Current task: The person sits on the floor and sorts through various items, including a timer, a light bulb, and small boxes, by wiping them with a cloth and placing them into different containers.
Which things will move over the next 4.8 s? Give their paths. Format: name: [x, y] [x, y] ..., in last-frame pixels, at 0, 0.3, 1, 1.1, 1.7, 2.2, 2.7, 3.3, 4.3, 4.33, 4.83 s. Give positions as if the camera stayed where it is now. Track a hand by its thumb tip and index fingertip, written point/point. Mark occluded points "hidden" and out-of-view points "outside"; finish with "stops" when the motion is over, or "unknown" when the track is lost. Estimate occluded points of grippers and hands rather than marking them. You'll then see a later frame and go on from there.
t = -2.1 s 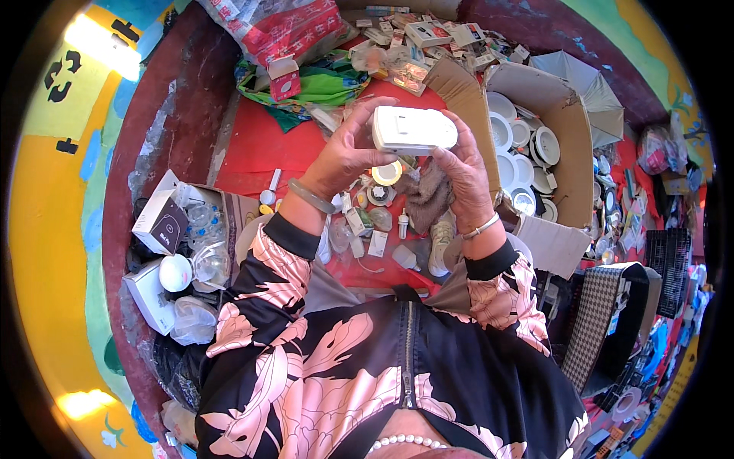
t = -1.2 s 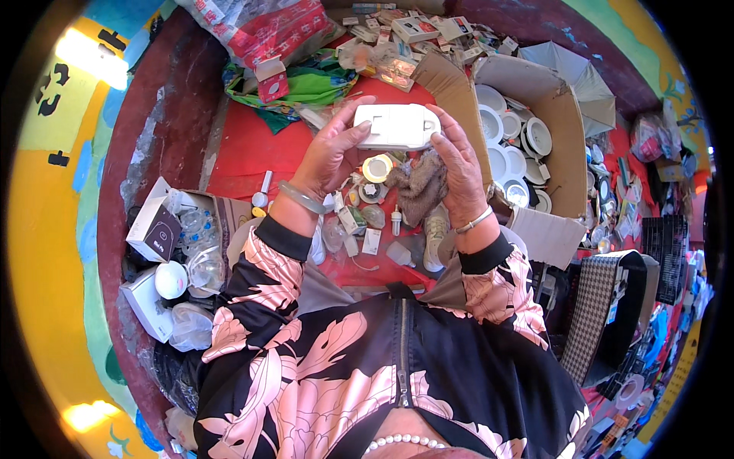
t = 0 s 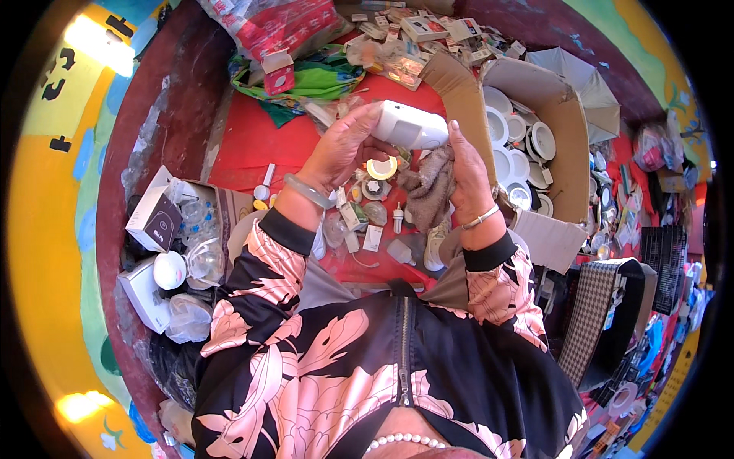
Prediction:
left hand: [372, 109]/[391, 111] [360, 104]/[380, 112] [356, 100]/[374, 86] [362, 103]/[374, 87] [378, 123]/[394, 126] [382, 130]/[396, 130] [380, 126]/[394, 117] [373, 122]/[385, 117] [384, 121]/[386, 109] [388, 125]/[387, 108] [400, 141]/[386, 95]
right hand: [455, 124]/[435, 128] [447, 125]/[427, 130] [424, 152]/[425, 119] [422, 150]/[424, 119] [436, 142]/[443, 111] [440, 136]/[444, 112] [453, 132]/[453, 109] [451, 129]/[443, 111] [432, 136]/[430, 116] [430, 138]/[430, 115] [415, 146]/[425, 114]

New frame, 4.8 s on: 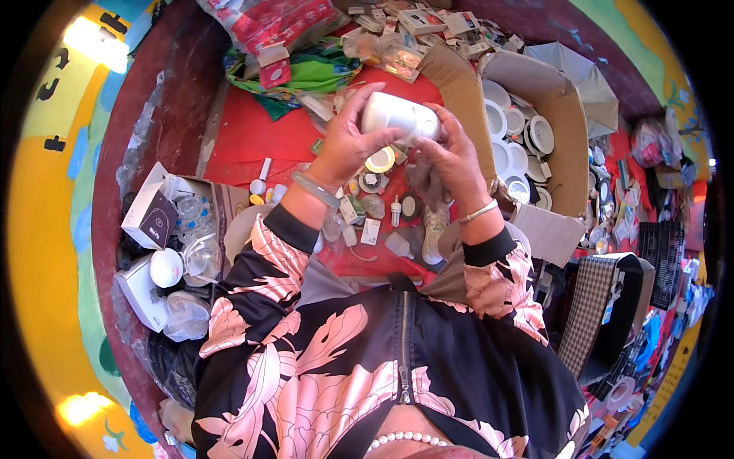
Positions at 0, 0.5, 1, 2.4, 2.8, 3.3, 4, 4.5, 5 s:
white motion sensor alarm: [400, 120] [397, 120] [391, 130] [402, 116] [399, 116] [410, 130] [329, 94] [242, 180] [260, 172]
brown-grey wiping cloth: [425, 181] [419, 189] [417, 193] [417, 180] [413, 180] [426, 179] [408, 191] [430, 219] [415, 207]
left hand: [400, 133]/[387, 87] [407, 145]/[388, 87] [396, 119]/[393, 103] [388, 114]/[394, 88] [368, 99]/[386, 92] [386, 124]/[406, 141] [325, 87]/[327, 73] [245, 184]/[246, 179] [265, 178]/[264, 180]
right hand: [416, 139]/[426, 106] [409, 149]/[408, 114] [402, 148]/[396, 138] [413, 139]/[426, 110] [420, 139]/[424, 105] [426, 132]/[432, 118] [410, 138]/[405, 122] [435, 154]/[426, 146] [420, 154]/[411, 150]

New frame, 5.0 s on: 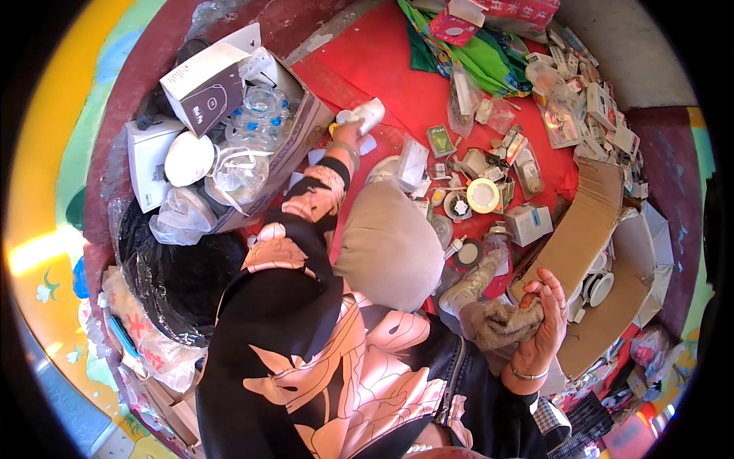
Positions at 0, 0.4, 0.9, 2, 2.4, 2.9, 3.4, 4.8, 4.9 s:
white motion sensor alarm: [367, 115] [346, 96] stops
brown-grey wiping cloth: [502, 322] [506, 318] [498, 323] [496, 311] [494, 308] [492, 305] [493, 306] [548, 311] [547, 305]
round white device with yellow wire: [343, 117] [343, 117] [343, 117] [343, 117] [343, 117] [350, 116] [358, 115] [635, 272] [636, 275]
left hand: [362, 118]/[358, 117] [345, 106]/[337, 103] [324, 196]/[325, 194] [354, 140]/[350, 133] [357, 144]/[359, 144] [353, 126]/[350, 111] [366, 122]/[357, 109] [626, 254]/[627, 212] [631, 247]/[627, 220]
right hand: [547, 287]/[543, 271] [545, 284]/[539, 269] [539, 283]/[533, 269] [532, 274]/[527, 262] [530, 269]/[522, 259] [526, 267]/[517, 258] [523, 269]/[517, 258] [599, 272]/[593, 261] [592, 268]/[584, 261]

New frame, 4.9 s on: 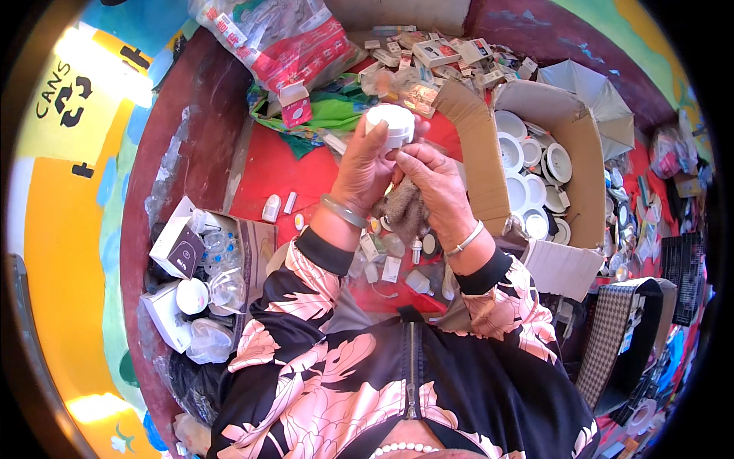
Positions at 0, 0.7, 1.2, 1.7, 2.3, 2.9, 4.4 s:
brown-grey wiping cloth: [403, 207] [392, 215] [388, 217] [391, 217] [396, 226] [396, 224] [373, 121]
round white device with yellow wire: [390, 124] [331, 125] [331, 126] [337, 127] [314, 121] [302, 118] hidden
left hand: [376, 120]/[400, 108] [305, 112]/[343, 108] [305, 111]/[341, 108] [315, 110]/[355, 110] [290, 107]/[318, 100] [274, 108]/[308, 98] [332, 123]/[380, 117]
right hand: [401, 156]/[392, 160] [384, 174]/[374, 179] [384, 173]/[374, 176] [386, 166]/[375, 168] [382, 180]/[373, 181] [382, 180]/[372, 174] [374, 155]/[362, 130]

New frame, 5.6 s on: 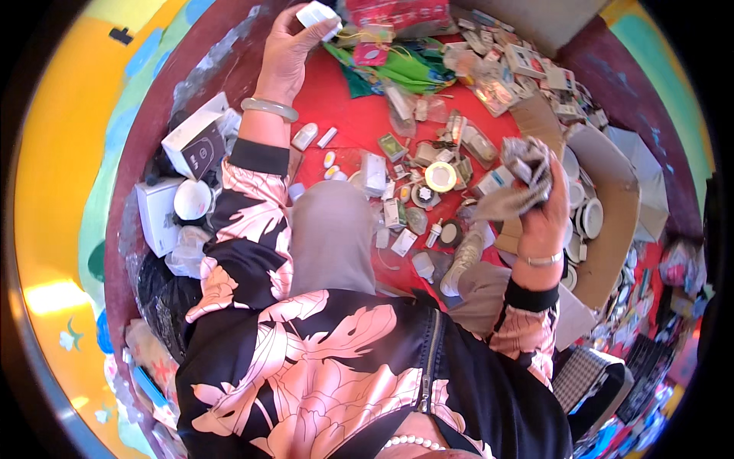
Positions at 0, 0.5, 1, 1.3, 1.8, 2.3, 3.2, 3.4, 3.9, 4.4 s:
brown-grey wiping cloth: [521, 174] [489, 215] [491, 213] [491, 214] [490, 218] [497, 225] [497, 225] [496, 225] [493, 224] [490, 221]
round white device with yellow wire: [319, 20] [305, 108] [299, 127] [310, 116] [290, 110] stops
slim white rectangular box: [327, 138] [327, 138] [327, 138] [327, 138] [336, 131] [337, 123] [295, 92] stops
small yellow and white oval gadget: [329, 160] [329, 160] [329, 160] [329, 160] [329, 160] [327, 158] [324, 156] [325, 170] [330, 156] [338, 137]
small yellow and white oval gadget: [331, 172] [331, 172] [331, 172] [331, 172] [331, 172] [331, 172] [331, 172] [331, 172] [334, 171] [344, 134]
left hand: [326, 25]/[315, 10] [311, 105]/[309, 105] [310, 128]/[292, 127] [316, 133]/[306, 127] [334, 140]/[332, 132] [345, 127]/[340, 118] [329, 167]/[323, 158] [330, 182]/[327, 173] [332, 183]/[338, 169] [349, 148]/[346, 136]
right hand: [554, 162]/[537, 145] [526, 185]/[508, 168] [519, 183]/[504, 179] [518, 184]/[504, 182] [517, 189]/[504, 187] [522, 198]/[508, 193] [520, 198]/[505, 193] [518, 196]/[504, 193] [515, 197]/[501, 195] [513, 193]/[498, 192]

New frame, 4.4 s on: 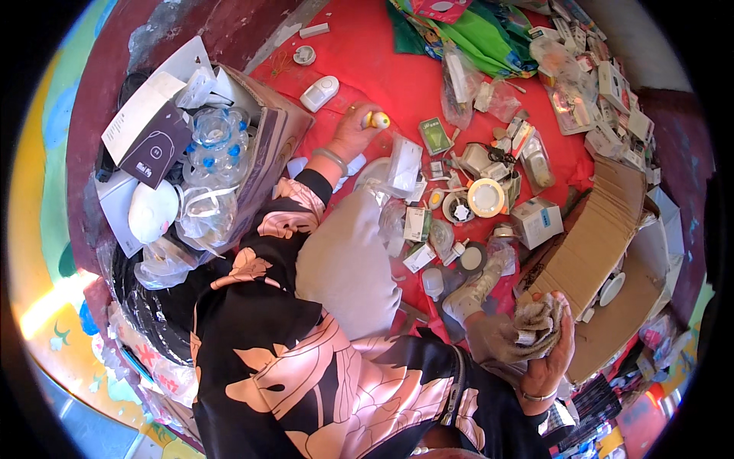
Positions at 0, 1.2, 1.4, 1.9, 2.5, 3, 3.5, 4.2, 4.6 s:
brown-grey wiping cloth: [531, 327] [529, 327] [529, 326] [529, 330] [529, 326] [526, 328] [522, 340] stops
small yellow and white oval gadget: [368, 119] [328, 113] [343, 102] stops
small yellow and white oval gadget: [380, 119] [336, 122] [338, 108] [332, 124] stops
white item in clear plastic box: [404, 164] [404, 164] [404, 164] [404, 164] [404, 164] [404, 164] [402, 166] [366, 124] [316, 125]
left hand: [380, 128]/[378, 111] [337, 108]/[335, 107] [336, 101]/[333, 95] [330, 235]/[328, 239] [299, 225]/[281, 217] [289, 218]/[264, 206] [400, 170]/[383, 152] [357, 122]/[356, 117] [315, 134]/[305, 122]
right hand: [569, 311]/[555, 295] [566, 313]/[552, 297] [566, 311]/[552, 296] [564, 319]/[552, 297] [559, 322]/[553, 297] [562, 317]/[549, 297] [564, 320]/[551, 304] stops

